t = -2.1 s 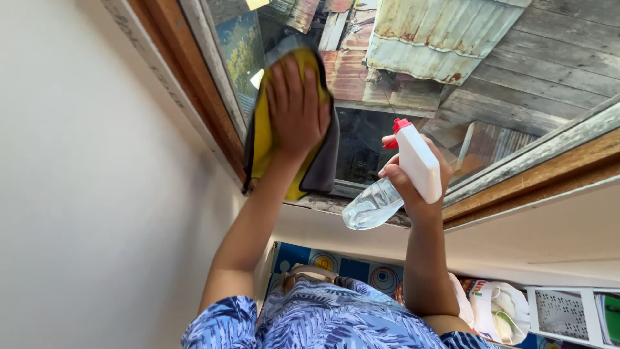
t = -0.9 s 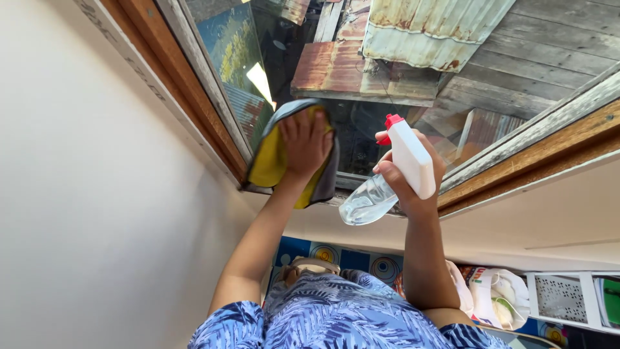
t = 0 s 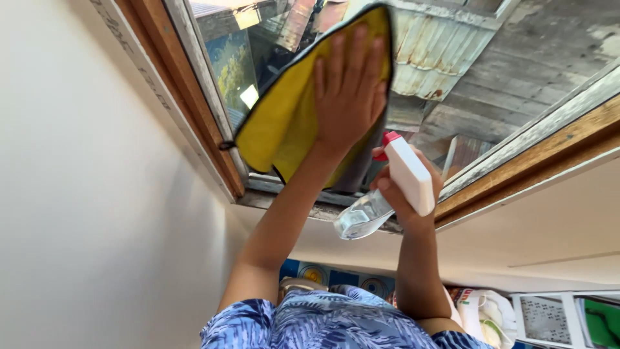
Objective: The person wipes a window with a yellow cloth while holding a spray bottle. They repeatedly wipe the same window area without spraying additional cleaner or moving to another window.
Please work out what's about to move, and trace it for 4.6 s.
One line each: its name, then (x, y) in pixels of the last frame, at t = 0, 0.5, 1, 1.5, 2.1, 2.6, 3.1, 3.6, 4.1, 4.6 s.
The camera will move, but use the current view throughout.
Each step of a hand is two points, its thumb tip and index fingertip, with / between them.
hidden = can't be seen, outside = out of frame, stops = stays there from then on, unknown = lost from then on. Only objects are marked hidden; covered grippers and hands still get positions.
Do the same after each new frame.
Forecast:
yellow and gray cloth: (315, 105) (257, 84) (349, 123) (401, 106) (378, 145) (335, 140) (245, 110) (257, 171) (243, 144) (237, 119)
clear spray bottle with white and red trigger head: (390, 191) (413, 195) (471, 196) (481, 201) (501, 205) (466, 190) (419, 188) (382, 189) (366, 186) (362, 173)
left hand: (384, 81)/(379, 41) (300, 16)/outside (367, 78)/(357, 48) (481, 69)/(497, 14) (429, 123)/(431, 91) (395, 110)/(378, 75) (270, 79)/(234, 49) (267, 146)/(238, 130) (258, 113)/(229, 86) (258, 90)/(225, 63)
right hand: (380, 181)/(391, 146) (402, 185)/(408, 153) (463, 177)/(477, 146) (471, 182)/(490, 147) (498, 183)/(505, 161) (457, 171)/(465, 151) (410, 172)/(418, 146) (367, 174)/(376, 148) (352, 172)/(361, 145) (355, 176)/(368, 128)

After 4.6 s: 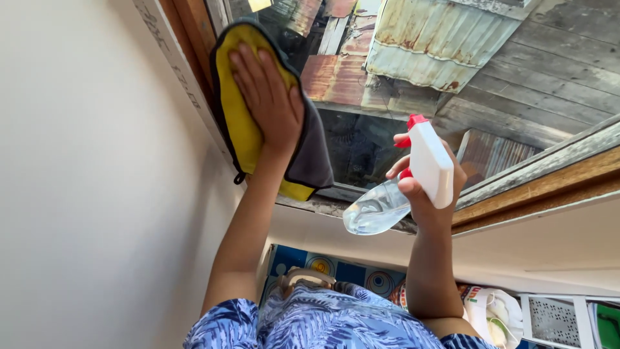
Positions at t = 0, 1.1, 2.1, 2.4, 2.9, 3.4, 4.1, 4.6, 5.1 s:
yellow and gray cloth: (269, 114) (309, 172) (363, 115) (341, 183) (378, 153) (369, 133) (324, 127) (305, 173) (293, 178)
clear spray bottle with white and red trigger head: (407, 180) (431, 189) (481, 218) (482, 221) (491, 223) (491, 221) (479, 219) (449, 211) (427, 207)
left hand: (292, 84)/(261, 54) (343, 154)/(334, 132) (404, 91)/(386, 44) (381, 169)/(380, 149) (429, 140)/(425, 111) (415, 118)/(408, 79) (350, 97)/(323, 69) (310, 140)/(280, 119) (300, 149)/(271, 133)
right hand: (403, 185)/(414, 131) (438, 181)/(437, 153) (496, 213)/(487, 182) (497, 216)/(489, 184) (506, 222)/(497, 189) (505, 216)/(496, 184) (495, 213)/(494, 176) (457, 204)/(454, 178) (434, 198)/(434, 172)

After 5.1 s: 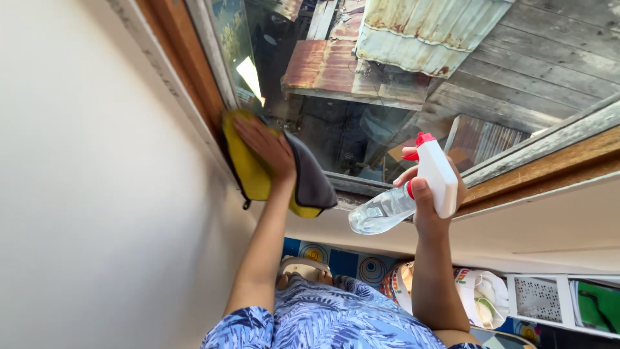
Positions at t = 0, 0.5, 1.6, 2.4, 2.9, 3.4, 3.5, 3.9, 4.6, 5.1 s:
yellow and gray cloth: (276, 163) (260, 108) (260, 128) (259, 122) (263, 145) (288, 165) (290, 166) (321, 125) (340, 108) (314, 151)
clear spray bottle with white and red trigger head: (411, 188) (400, 193) (410, 200) (375, 193) (358, 192) (378, 185) (380, 183) (394, 189) (425, 196) (428, 201)
left hand: (283, 133)/(252, 116) (294, 71)/(260, 39) (284, 99)/(250, 67) (277, 92)/(245, 65) (288, 115)/(262, 88) (322, 148)/(308, 126) (326, 151)/(317, 131) (369, 115)/(366, 85) (394, 85)/(398, 44) (346, 131)/(343, 109)
right hand: (417, 178)/(418, 153) (406, 183)/(408, 150) (414, 194)/(411, 163) (371, 180)/(372, 154) (348, 178)/(347, 155) (374, 174)/(380, 155) (376, 174)/(385, 156) (396, 178)/(403, 161) (427, 185)/(438, 161) (425, 189)/(433, 164)

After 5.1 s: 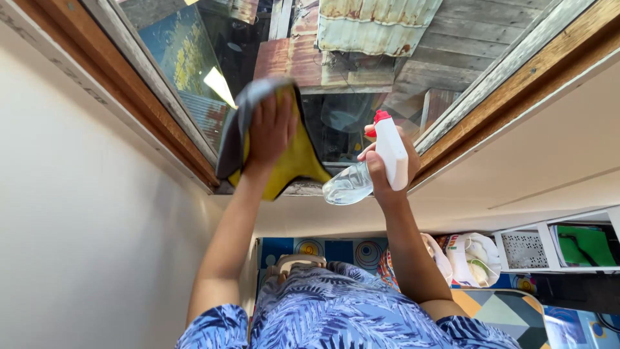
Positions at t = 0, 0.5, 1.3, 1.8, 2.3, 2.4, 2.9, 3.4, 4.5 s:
yellow and gray cloth: (269, 141) (271, 152) (269, 124) (289, 116) (288, 78) (309, 88) (275, 78) (222, 110) (316, 118)
clear spray bottle with white and red trigger head: (373, 165) (377, 168) (379, 167) (384, 168) (397, 172) (398, 171) (402, 167) (381, 163) (408, 177)
left hand: (296, 116)/(289, 95) (303, 133)/(305, 115) (289, 89)/(267, 61) (326, 90)/(317, 61) (357, 41)/outside (364, 57)/(340, 10) (328, 23)/outside (246, 69)/(195, 38) (346, 88)/(374, 64)
right hand: (367, 153)/(372, 129) (376, 154)/(377, 132) (378, 156)/(379, 130) (387, 156)/(388, 127) (400, 159)/(405, 129) (402, 159)/(406, 128) (406, 155)/(409, 126) (384, 152)/(386, 125) (416, 167)/(420, 136)

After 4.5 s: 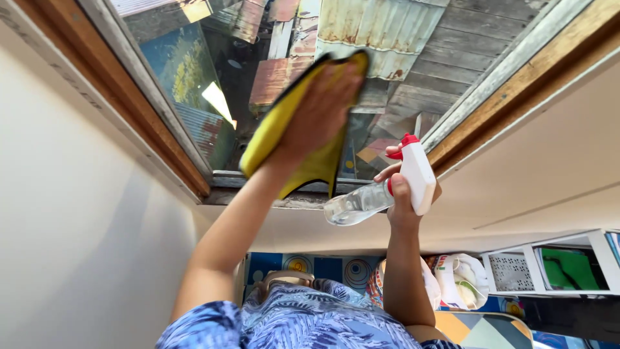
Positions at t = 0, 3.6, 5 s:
yellow and gray cloth: (305, 128) (376, 145) (399, 126)
clear spray bottle with white and red trigger head: (390, 185) (486, 189) (468, 183)
left hand: (335, 101)/(361, 79) (436, 139)/(457, 122) (471, 112)/(501, 89)
right hand: (398, 175)/(402, 147) (494, 171)/(507, 143) (478, 164)/(488, 142)

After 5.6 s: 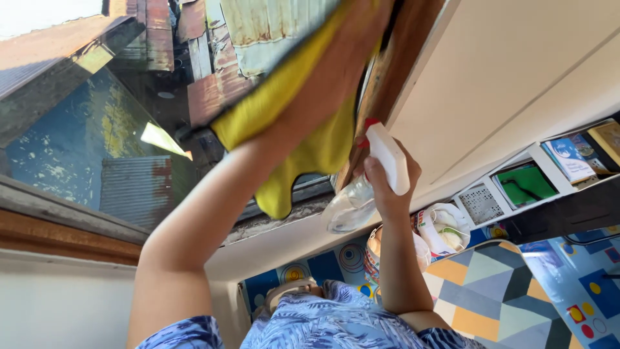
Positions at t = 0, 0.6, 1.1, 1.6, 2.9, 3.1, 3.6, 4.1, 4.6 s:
yellow and gray cloth: (302, 109) (287, 102) (287, 126) (288, 160) (279, 134) (268, 186) (253, 126) (240, 149) (251, 209)
clear spray bottle with white and red trigger head: (372, 179) (376, 172) (372, 173) (372, 177) (365, 180) (358, 179) (349, 179) (332, 175) (328, 181)
left hand: (360, 86)/(370, 53) (355, 56)/(374, 5) (340, 86)/(367, 55) (333, 128)/(348, 101) (320, 93)/(323, 62) (305, 164)/(314, 148) (283, 88)/(268, 51) (268, 117)/(239, 85) (262, 183)/(246, 171)
right hand: (368, 154)/(368, 137) (376, 150)/(378, 124) (372, 154)/(376, 125) (368, 160)/(368, 141) (367, 160)/(368, 131) (359, 162)/(360, 132) (348, 161)/(348, 135) (327, 158)/(328, 142) (322, 163)/(323, 152)

